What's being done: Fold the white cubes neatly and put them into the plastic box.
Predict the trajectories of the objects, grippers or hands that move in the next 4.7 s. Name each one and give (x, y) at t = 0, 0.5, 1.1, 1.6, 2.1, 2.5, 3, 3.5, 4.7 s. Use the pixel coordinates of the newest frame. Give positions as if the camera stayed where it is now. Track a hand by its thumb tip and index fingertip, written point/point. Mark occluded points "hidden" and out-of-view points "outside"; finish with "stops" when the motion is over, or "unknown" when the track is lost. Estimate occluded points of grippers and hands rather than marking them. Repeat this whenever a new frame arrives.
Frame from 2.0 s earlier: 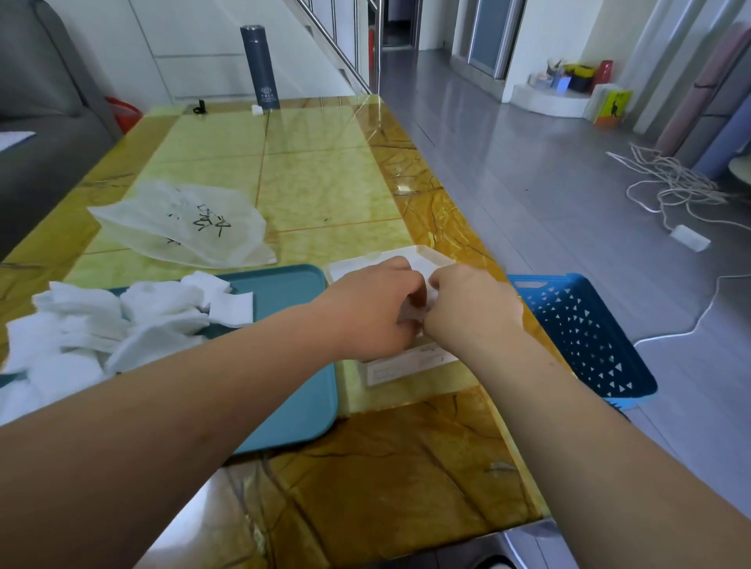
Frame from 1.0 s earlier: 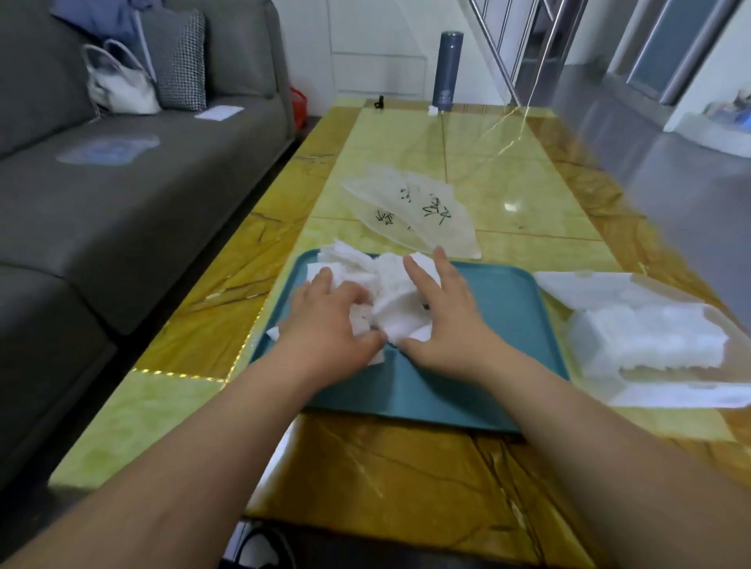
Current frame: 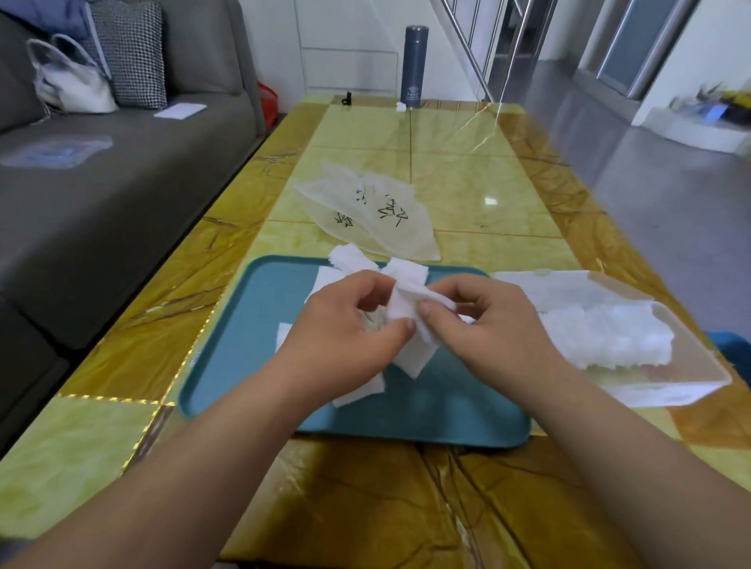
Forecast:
stack of white cotton squares: (417, 311) (434, 305) (454, 284) (451, 292) (424, 309) (421, 304) (424, 310) stops
white cotton square: hidden hidden hidden (403, 304) (410, 311) (405, 302) (410, 321) (392, 311) (409, 306)
left hand: (408, 319)/(401, 301) (424, 348)/(402, 324) (420, 359)/(416, 355) (403, 305)/(406, 293) (408, 314)/(397, 294) (408, 309)/(386, 296) (397, 301)/(404, 304) (379, 286)/(388, 285) (417, 300)/(404, 275)
right hand: (424, 306)/(420, 313) (438, 288)/(436, 290) (461, 279)/(457, 286) (458, 294)/(447, 284) (435, 302)/(419, 291) (416, 331)/(415, 294) (437, 317)/(419, 286) (436, 316)/(425, 289) (434, 307)/(423, 292)

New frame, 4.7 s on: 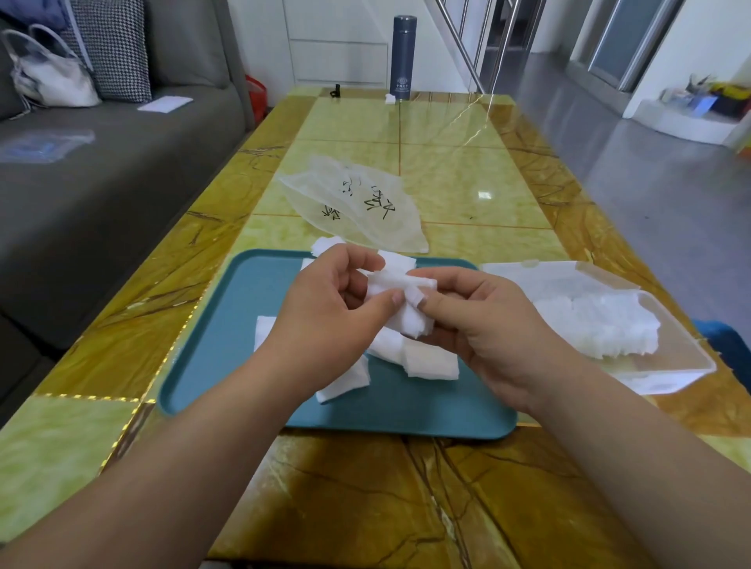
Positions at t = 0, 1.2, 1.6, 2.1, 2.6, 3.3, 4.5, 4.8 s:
stack of white cotton squares: (408, 300) (427, 298) (413, 301) (418, 307) (464, 302) (473, 302) (428, 341) (426, 348)
white cotton square: (393, 298) (378, 272) (402, 296) (409, 305) hidden hidden hidden hidden
white cotton square: (388, 346) (388, 346) (388, 346) (388, 346) (395, 335) (404, 321) (421, 347) (420, 355)
left hand: (400, 292)/(388, 266) (346, 258)/(344, 261) (379, 276)/(373, 272) (402, 291)/(375, 278) (436, 356)/(422, 333) (398, 319)/(406, 318) (427, 363)/(408, 353) (424, 365)/(415, 351)
right hand: (419, 298)/(407, 283) (441, 286)/(430, 285) (429, 286)/(416, 286) (423, 283)/(409, 286) (456, 299)/(470, 288) (465, 286)/(479, 288) (442, 356)/(425, 325) (436, 369)/(419, 300)

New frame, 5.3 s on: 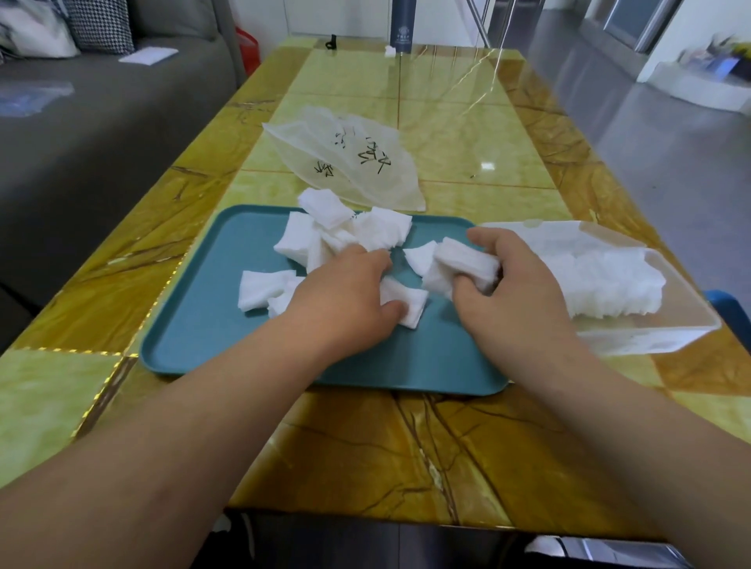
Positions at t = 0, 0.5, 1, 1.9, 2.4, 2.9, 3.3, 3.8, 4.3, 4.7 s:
stack of white cotton squares: (465, 265) (461, 270) (444, 268) (415, 285) (464, 251) (483, 249) (446, 271) (415, 282) (419, 272) (400, 283)
white cotton square: (420, 257) (420, 257) (420, 257) (420, 257) (420, 257) (447, 303) (399, 355) (390, 353) (392, 283) (383, 298)
left hand: (404, 300)/(390, 267) (397, 315)/(395, 301) (402, 309)/(394, 298) (408, 296)/(383, 281) (399, 285)/(403, 268) (444, 324)/(431, 297) (401, 333)/(395, 323) (395, 363)/(383, 332) (383, 296)/(383, 287) (387, 306)/(369, 297)
right hand: (464, 275)/(468, 227) (458, 278)/(463, 247) (441, 278)/(454, 244) (426, 296)/(414, 269) (462, 265)/(470, 240) (485, 261)/(496, 236) (443, 278)/(459, 253) (410, 285)/(423, 265) (408, 302)/(410, 269) (406, 299)/(398, 269)

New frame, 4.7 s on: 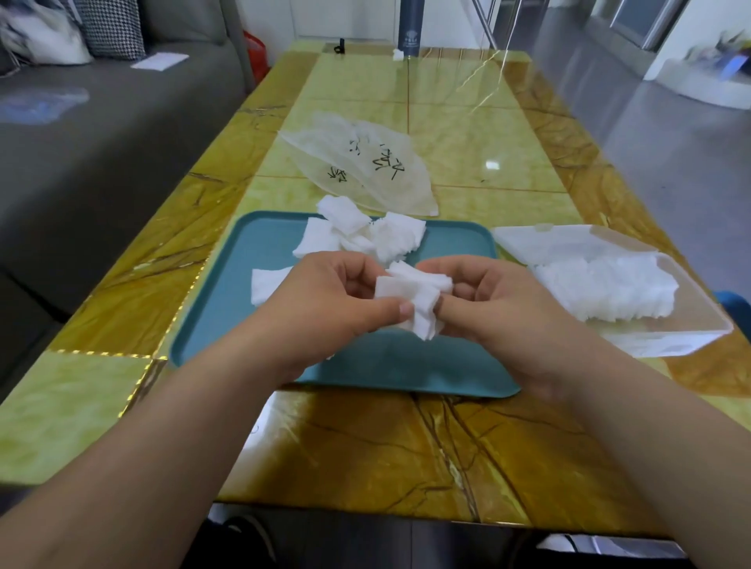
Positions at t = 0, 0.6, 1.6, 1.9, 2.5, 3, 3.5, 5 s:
stack of white cotton squares: (419, 289) (413, 313) (415, 304) (417, 303) (443, 266) (429, 270) (410, 272) (415, 270)
white cotton square: (315, 298) (315, 298) (355, 309) (369, 314) (394, 263) (405, 281) (399, 275) (387, 271)
left hand: (407, 311)/(389, 302) (408, 333)/(401, 312) (365, 321)/(363, 293) (366, 299)/(366, 310) (379, 274)/(380, 265) (402, 295)/(382, 290) (400, 290)/(378, 288) (365, 277)/(380, 275)
right hand: (424, 305)/(416, 275) (426, 336)/(399, 304) (418, 314)/(421, 290) (419, 314)/(421, 291) (427, 287)/(431, 261) (417, 294)/(420, 260) (409, 313)/(410, 258) (403, 297)/(403, 264)

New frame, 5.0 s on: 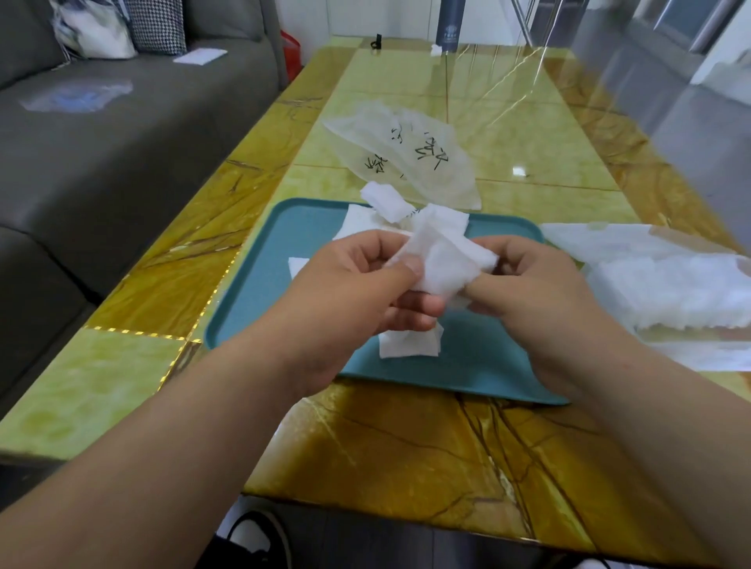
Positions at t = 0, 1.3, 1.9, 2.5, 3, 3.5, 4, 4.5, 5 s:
clear plastic box: (681, 303) (681, 303) (681, 303) (681, 303) (681, 303) (681, 303) (671, 327) (659, 324) (662, 327)
stack of white cotton squares: (467, 260) (452, 279) (496, 300) outside outside outside outside outside outside
white cotton square: (437, 260) (445, 281) hidden hidden hidden hidden hidden hidden hidden
left hand: (416, 264)/(430, 263) (435, 298)/(409, 266) (503, 314)/(486, 312) (694, 274)/(705, 232) outside (699, 299)/(670, 301) (695, 326)/(693, 314) (673, 323)/(702, 281) (690, 322)/(696, 318)
right hand: (454, 288)/(453, 255) (453, 305)/(449, 265) (500, 332)/(480, 256) outside outside outside outside (747, 267)/outside (746, 266)/outside

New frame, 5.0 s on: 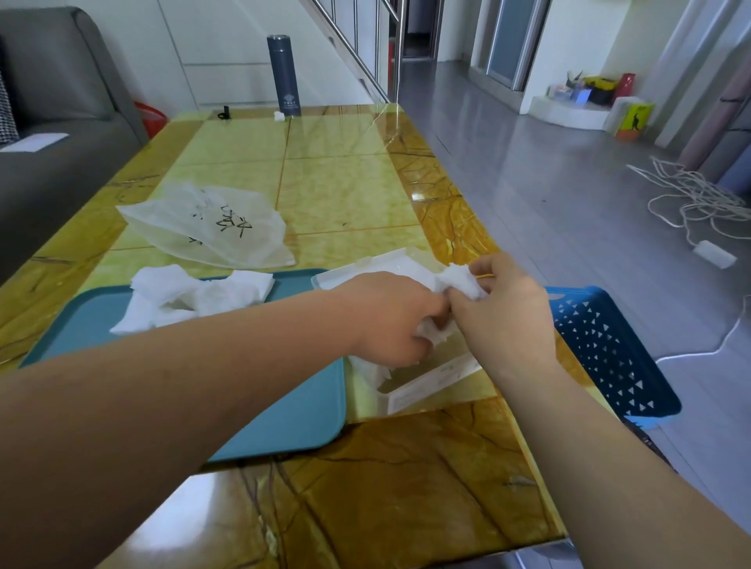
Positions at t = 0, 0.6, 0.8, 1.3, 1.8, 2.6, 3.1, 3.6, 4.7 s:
clear plastic box: (411, 347) (410, 347) (410, 346) (409, 349) (412, 347) (414, 320) (420, 314) stops
stack of white cotton squares: (460, 285) (458, 287) (449, 285) (444, 292) (435, 314) hidden hidden hidden hidden
white cotton square: (97, 364) (97, 364) (97, 364) (97, 364) (97, 364) (97, 364) (97, 364) (144, 361) (164, 363)
white cotton square: (167, 347) (167, 347) (167, 347) (167, 347) (167, 347) (167, 347) (167, 356) (167, 366) (237, 332)
left hand: (429, 338)/(432, 334) (427, 343)/(442, 314) (424, 347)/(449, 323) (421, 350)/(436, 327) (417, 335)/(409, 311) (367, 317)/(387, 302) (238, 351)/(254, 320) (127, 384)/(127, 363) (147, 369)/(137, 341)
right hand: (453, 286)/(468, 263) (452, 304)/(451, 292) (462, 307)/(442, 306) (423, 327)/(424, 317) (451, 311)/(444, 289) (400, 325)/(402, 330) (247, 328)/(255, 341) (159, 401)/(161, 352) (233, 335)/(237, 327)

